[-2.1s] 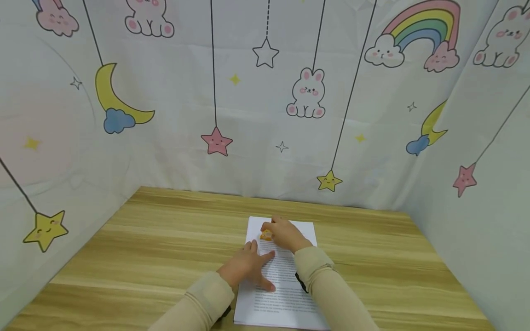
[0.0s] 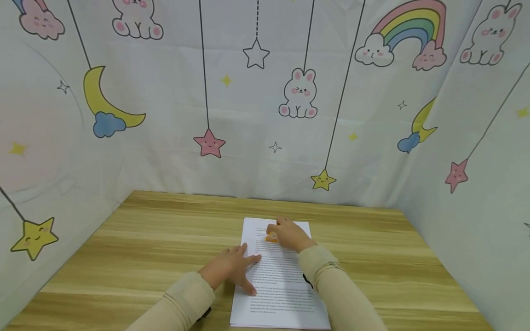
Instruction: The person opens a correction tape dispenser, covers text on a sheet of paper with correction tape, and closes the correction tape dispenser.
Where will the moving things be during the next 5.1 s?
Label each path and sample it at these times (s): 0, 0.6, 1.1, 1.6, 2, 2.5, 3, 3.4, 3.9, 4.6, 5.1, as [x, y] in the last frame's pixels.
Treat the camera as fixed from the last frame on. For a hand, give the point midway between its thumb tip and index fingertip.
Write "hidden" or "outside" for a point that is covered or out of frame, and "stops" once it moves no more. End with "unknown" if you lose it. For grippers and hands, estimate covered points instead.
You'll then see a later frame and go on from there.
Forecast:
orange correction tape dispenser: [272, 236] [279, 237] [284, 237] [295, 233] [298, 236] [296, 237] [295, 238] [295, 238] [301, 239] [308, 239] [309, 238]
right hand: [268, 233] [274, 232] [278, 233] [291, 230] [292, 234] [289, 234] [290, 236] [291, 235] [296, 236] [302, 236] [303, 237]

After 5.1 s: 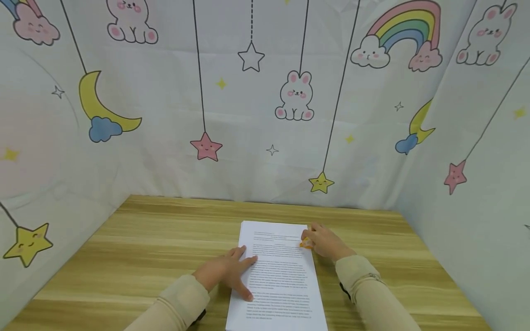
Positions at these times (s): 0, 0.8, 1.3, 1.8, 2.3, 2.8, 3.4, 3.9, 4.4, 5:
orange correction tape dispenser: [307, 242] [306, 243] [290, 244] [280, 244] [279, 244] [280, 245] [285, 245] [290, 245] [299, 245] [306, 246]
right hand: [301, 240] [301, 240] [285, 241] [274, 241] [274, 242] [275, 242] [280, 242] [286, 242] [294, 242] [301, 243]

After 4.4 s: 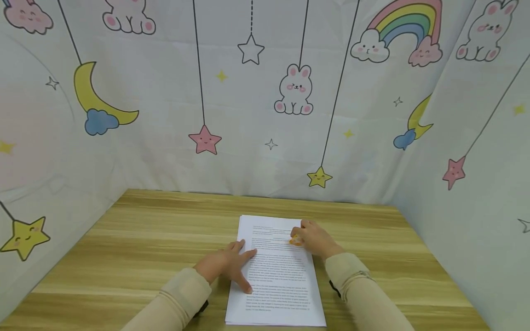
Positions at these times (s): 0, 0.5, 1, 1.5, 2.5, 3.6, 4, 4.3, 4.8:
orange correction tape dispenser: [296, 239] [303, 240] [307, 240] [309, 240] [273, 241] [258, 241] [261, 241] [265, 241] [270, 241]
right hand: [292, 236] [298, 237] [302, 237] [303, 236] [268, 237] [254, 237] [257, 237] [261, 237] [266, 238]

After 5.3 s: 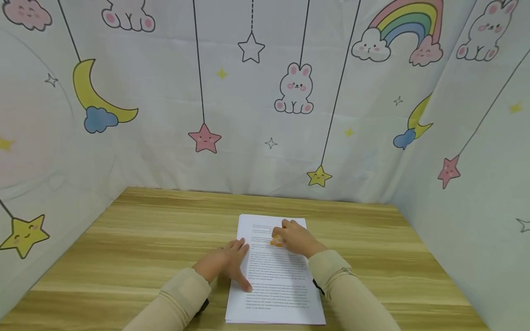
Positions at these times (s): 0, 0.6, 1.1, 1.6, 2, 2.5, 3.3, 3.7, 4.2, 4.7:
orange correction tape dispenser: [277, 241] [282, 240] [292, 236] [297, 241] [295, 241] [294, 241] [297, 242] [302, 242] [308, 242] [310, 242]
right hand: [273, 236] [278, 237] [287, 234] [292, 238] [290, 237] [288, 238] [294, 238] [298, 239] [303, 239] [307, 238]

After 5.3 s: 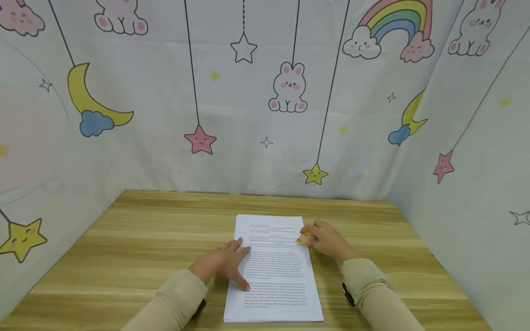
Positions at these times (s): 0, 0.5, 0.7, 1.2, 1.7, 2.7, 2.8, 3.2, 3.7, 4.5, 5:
orange correction tape dispenser: [306, 239] [289, 239] [286, 238] [284, 239] [285, 239] [293, 238] [295, 239] [304, 238] [307, 239] [313, 234] [297, 237]
right hand: [300, 236] [285, 235] [282, 235] [279, 236] [280, 236] [289, 234] [291, 234] [298, 236] [301, 235] [307, 231] [291, 233]

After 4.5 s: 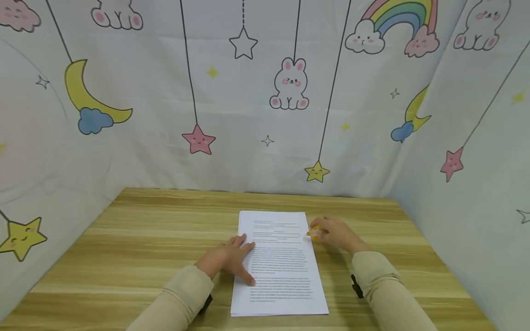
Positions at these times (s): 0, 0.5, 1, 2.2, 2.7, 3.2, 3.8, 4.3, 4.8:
orange correction tape dispenser: [316, 234] [299, 236] [271, 239] [264, 240] [274, 234] [267, 242] [259, 244] [262, 244] [270, 245]
right hand: [309, 230] [293, 233] [268, 236] [260, 237] [269, 231] [262, 238] [255, 241] [258, 241] [266, 240]

